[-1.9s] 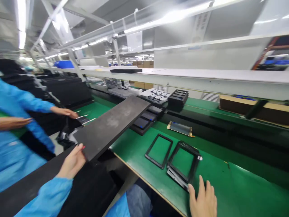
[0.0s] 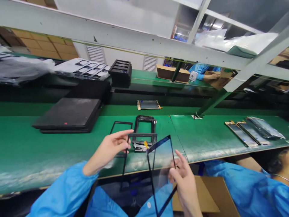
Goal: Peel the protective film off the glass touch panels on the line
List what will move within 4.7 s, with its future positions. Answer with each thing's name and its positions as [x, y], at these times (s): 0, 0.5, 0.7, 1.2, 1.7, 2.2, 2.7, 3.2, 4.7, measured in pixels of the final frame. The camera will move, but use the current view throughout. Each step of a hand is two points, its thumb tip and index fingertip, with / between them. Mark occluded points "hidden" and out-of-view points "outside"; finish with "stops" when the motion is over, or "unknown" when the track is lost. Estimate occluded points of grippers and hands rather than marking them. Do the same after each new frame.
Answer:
black plastic bezel frame: [140, 156] [146, 163] [148, 168] [151, 171] [151, 170] [148, 183] [147, 185] [144, 174] [140, 181]
black-bordered glass touch panel: [163, 175] [154, 175] [153, 172] [150, 170] [149, 169] [149, 179] [147, 181] [146, 171] [141, 179]
left hand: [131, 144]/[133, 131] [135, 153]/[137, 142] [137, 153]/[139, 142] [138, 152]/[139, 141] [138, 151]/[138, 140] [139, 162]/[140, 151] [143, 173]/[152, 156] [132, 156]/[130, 147] [144, 160]/[149, 154]
right hand: [172, 166]/[177, 153] [162, 169]/[166, 157] [162, 169]/[166, 156] [160, 170]/[164, 157] [159, 169]/[164, 157] [167, 158]/[164, 152] [155, 164]/[151, 160] [177, 159]/[170, 168] [170, 160]/[161, 158]

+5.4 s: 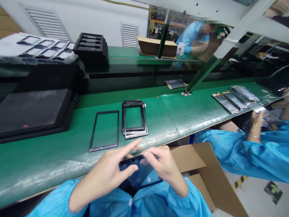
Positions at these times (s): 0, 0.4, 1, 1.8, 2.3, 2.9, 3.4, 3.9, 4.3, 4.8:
black plastic bezel frame: [141, 171] [139, 156] [131, 168] [11, 114] [14, 114] stops
black plastic bezel frame: [105, 130] [105, 130] [105, 130] [105, 130] [102, 133] [121, 149] [132, 148] [129, 148] [124, 142] [129, 148]
black-bordered glass touch panel: [141, 171] [139, 156] [131, 168] [11, 114] [14, 114] stops
black-bordered glass touch panel: hidden hidden [190, 119] [190, 119] [181, 125] [153, 162] [139, 171] [136, 176] [135, 181] [137, 182]
left hand: [134, 164]/[140, 139] [121, 145]/[119, 136] [134, 155]/[142, 145] outside [91, 113]/[89, 110] [105, 138]/[107, 125] [114, 146]/[118, 135] [109, 148]/[115, 138] [106, 148]/[111, 139] [107, 152]/[114, 142]
right hand: [142, 151]/[138, 160] [171, 140]/[163, 134] [147, 151]/[145, 145] [158, 132]/[157, 128] [175, 131]/[177, 122] [162, 149]/[168, 134] [148, 153]/[153, 135] [148, 155]/[153, 136] [148, 158]/[151, 138] [150, 157]/[153, 137]

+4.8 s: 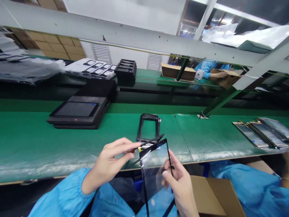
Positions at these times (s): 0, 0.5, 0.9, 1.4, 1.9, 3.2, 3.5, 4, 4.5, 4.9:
black plastic bezel frame: [148, 154] [153, 174] [153, 170] [153, 177] [153, 180] [147, 175] [138, 178] [149, 177] [152, 180] [151, 165]
black-bordered glass touch panel: [158, 180] [153, 172] [151, 165] [154, 167] [156, 169] [149, 165] [144, 166] [158, 164] [164, 166] [158, 156]
left hand: [132, 152]/[142, 145] [141, 153]/[143, 142] [142, 150]/[142, 139] [142, 157]/[144, 146] [147, 167]/[154, 153] [143, 157]/[148, 157] [152, 164]/[160, 159] [151, 155]/[152, 154] [151, 170]/[160, 155] [137, 149]/[135, 142]
right hand: [164, 169]/[168, 151] [161, 167]/[169, 151] [160, 164]/[168, 149] [169, 155]/[168, 146] [157, 159]/[157, 156] [173, 164]/[171, 161] [164, 165]/[160, 157] [174, 155]/[165, 166] [164, 158]/[158, 161] [178, 160]/[175, 153]

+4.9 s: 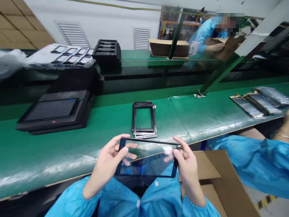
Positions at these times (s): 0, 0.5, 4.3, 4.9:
black plastic bezel frame: [148, 158] [147, 172] hidden [60, 91]
black-bordered glass touch panel: [148, 158] [147, 172] hidden [60, 91]
left hand: [129, 145]/[127, 137] [142, 154]/[147, 151] [227, 186]/[211, 164] [114, 122]/[104, 104]
right hand: [176, 147]/[173, 140] [167, 154]/[166, 149] unknown

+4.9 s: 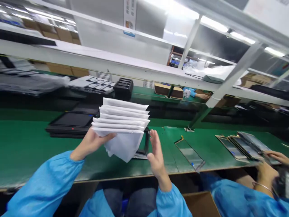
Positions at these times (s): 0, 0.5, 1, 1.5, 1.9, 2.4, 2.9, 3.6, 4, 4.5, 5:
bundle of white-sleeved panels: [123, 128] [97, 141] [99, 137] [105, 138] [105, 138] [105, 136] [107, 137] [105, 136] [104, 137] [108, 137] [106, 139]
left hand: [119, 135]/[116, 123] [83, 139]/[75, 123] [90, 135]/[85, 126] [98, 142]/[99, 128] [95, 145]/[99, 128] [97, 145]/[99, 129] [98, 146]/[101, 132] [97, 149]/[100, 133] [98, 149]/[101, 134] stops
right hand: [151, 154]/[156, 133] [116, 127]/[116, 120] [109, 123]/[108, 120] [108, 119]/[108, 121] [110, 118]/[109, 121] [113, 116]/[108, 120] [109, 120]/[110, 122] [107, 116]/[109, 118] [113, 119]/[106, 122] [124, 127]/[119, 122] [120, 128]/[120, 128]

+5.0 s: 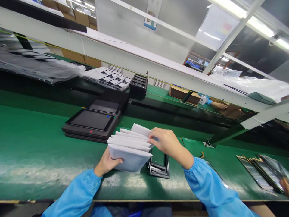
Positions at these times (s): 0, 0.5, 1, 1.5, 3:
bundle of white-sleeved panels: [131, 149] [132, 144] [133, 142] [133, 142] [134, 138]
left hand: [122, 159]/[120, 141] [119, 160]/[119, 136] [118, 158]/[119, 136] [122, 150]/[118, 139] [119, 159]/[117, 140]
right hand: [149, 140]/[150, 140] [150, 127]/[148, 132] [155, 126]/[153, 128] [151, 130]/[158, 115] [151, 130]/[149, 135]

